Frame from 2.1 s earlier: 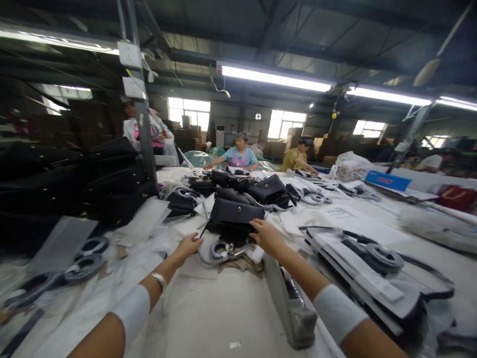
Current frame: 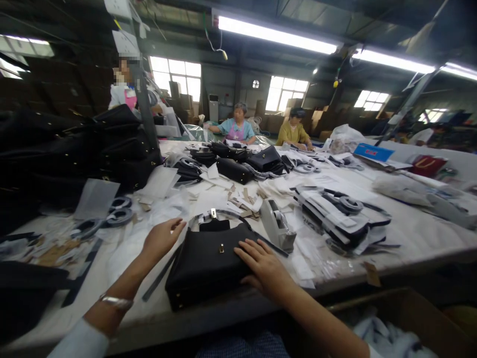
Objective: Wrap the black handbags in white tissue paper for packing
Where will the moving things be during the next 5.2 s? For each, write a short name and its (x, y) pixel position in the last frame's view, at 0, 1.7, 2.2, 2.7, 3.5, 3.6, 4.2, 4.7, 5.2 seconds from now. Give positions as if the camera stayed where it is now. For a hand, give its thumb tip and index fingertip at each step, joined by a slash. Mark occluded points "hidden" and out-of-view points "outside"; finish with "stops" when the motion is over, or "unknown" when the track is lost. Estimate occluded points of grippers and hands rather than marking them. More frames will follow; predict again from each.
black handbag with gold clasp: (215, 263) hidden hidden hidden (207, 262) (207, 262) (203, 266) (208, 265) (213, 265)
white tissue sheet: hidden (212, 198) (206, 190) (220, 203) (224, 238) (225, 239) (231, 233) (220, 250) (207, 270)
right hand: (243, 278)/(234, 251) (224, 195)/(224, 194) (216, 183)/(218, 181) (233, 203)/(230, 208) (222, 266)/(215, 245) (220, 269)/(215, 243) (227, 256)/(220, 246) unknown

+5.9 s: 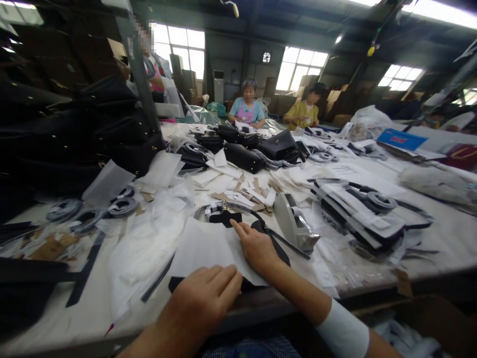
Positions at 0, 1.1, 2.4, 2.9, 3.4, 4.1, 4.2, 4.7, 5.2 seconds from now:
black handbag with gold clasp: (227, 257) (228, 258) (232, 270) (233, 261) stops
white tissue sheet: (215, 255) (224, 252) (228, 262) (228, 255) stops
left hand: (236, 286)/(241, 274) (230, 284)/(242, 268) (231, 289)/(237, 272) (231, 273)/(241, 257) (229, 268)/(236, 252) (227, 278)/(235, 260) (225, 279)/(235, 264) (226, 276)/(236, 266) (225, 274)/(231, 260)
right hand: (247, 239)/(232, 220) (263, 222)/(258, 202) (248, 288)/(240, 257) (249, 277)/(242, 251) (249, 268)/(241, 250) (250, 277)/(238, 266) (250, 278)/(238, 266) (247, 276)/(237, 267) (249, 277)/(232, 263)

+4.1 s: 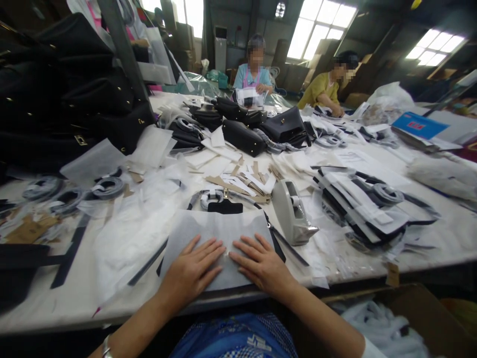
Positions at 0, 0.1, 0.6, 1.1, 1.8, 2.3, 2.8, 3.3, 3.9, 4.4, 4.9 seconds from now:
black handbag with gold clasp: (222, 255) (223, 254) (223, 251) (221, 252) (223, 252) (223, 242) (224, 230) (225, 229) (225, 233) (226, 233) (225, 251)
white tissue sheet: (219, 247) (220, 246) (219, 246) (218, 246) (219, 247) (220, 241) (223, 230) (224, 230) (225, 236) (226, 234) (223, 251)
right hand: (241, 268)/(230, 256) (241, 268)/(230, 256) (238, 267)/(229, 257) (240, 267)/(223, 253) (243, 265)/(232, 246) (242, 262)/(236, 245) (242, 230)/(236, 224) (240, 225)/(239, 220) (240, 221)/(232, 218) (236, 225)/(231, 227) (236, 270)/(231, 232)

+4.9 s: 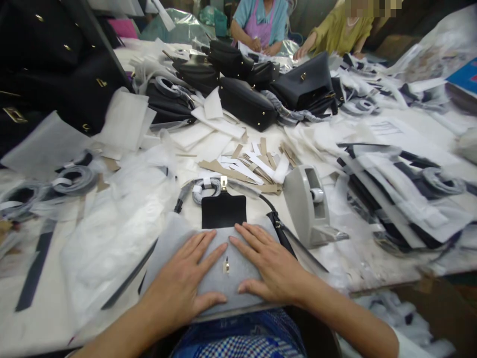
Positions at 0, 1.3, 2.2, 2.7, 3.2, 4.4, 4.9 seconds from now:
black handbag with gold clasp: (224, 266) (223, 263) (218, 272) (215, 272) (215, 270) (223, 266) (222, 265)
white tissue sheet: (221, 266) (219, 268) (213, 279) (209, 276) (209, 275) (218, 267) (218, 266)
folded white padding strip: (219, 122) hidden hidden hidden hidden hidden (204, 117)
left hand: (222, 297)/(225, 246) (216, 291)/(230, 261) (211, 297)/(216, 277) (211, 305)/(232, 302) (210, 305)/(227, 301) (228, 291)/(221, 292) unknown
right hand: (237, 294)/(231, 240) (220, 198)/(221, 182) (235, 266)/(219, 265) (228, 271)/(220, 275) (223, 270)/(225, 268) (221, 208)/(216, 204) (218, 133)/(221, 127)

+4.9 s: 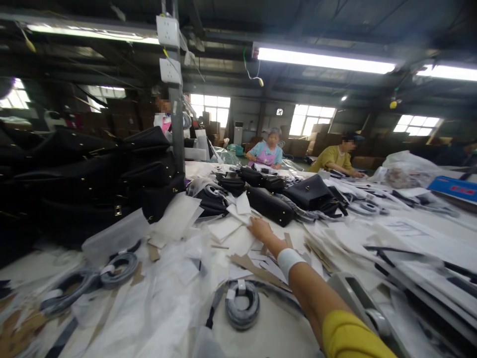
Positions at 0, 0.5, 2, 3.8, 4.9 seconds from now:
folded white padding strip: (240, 215) (243, 251) outside outside outside
right hand: (248, 227)/(250, 221) (273, 273)/(268, 265) outside unknown

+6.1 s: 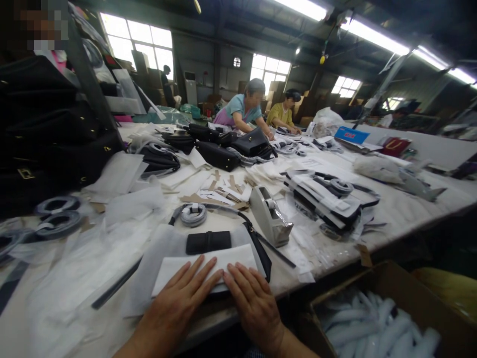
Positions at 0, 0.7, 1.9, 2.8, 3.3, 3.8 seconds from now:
black handbag with gold clasp: (209, 266) (207, 268) (196, 270) hidden hidden (196, 244)
white tissue sheet: (192, 265) (188, 267) (175, 272) hidden hidden (151, 268)
folded white padding strip: (206, 270) (202, 269) (194, 268) hidden hidden (176, 239)
small clear plastic bag: hidden hidden hidden (296, 213) (266, 237) (209, 275)
left hand: (193, 292)/(221, 274) (187, 296)/(221, 273) (194, 294)/(210, 269) unknown
right hand: (242, 294)/(225, 277) (267, 291)/(271, 264) (245, 260)/(253, 246) (302, 205)/(303, 203) (264, 234)/(260, 219) (218, 253)/(216, 243)

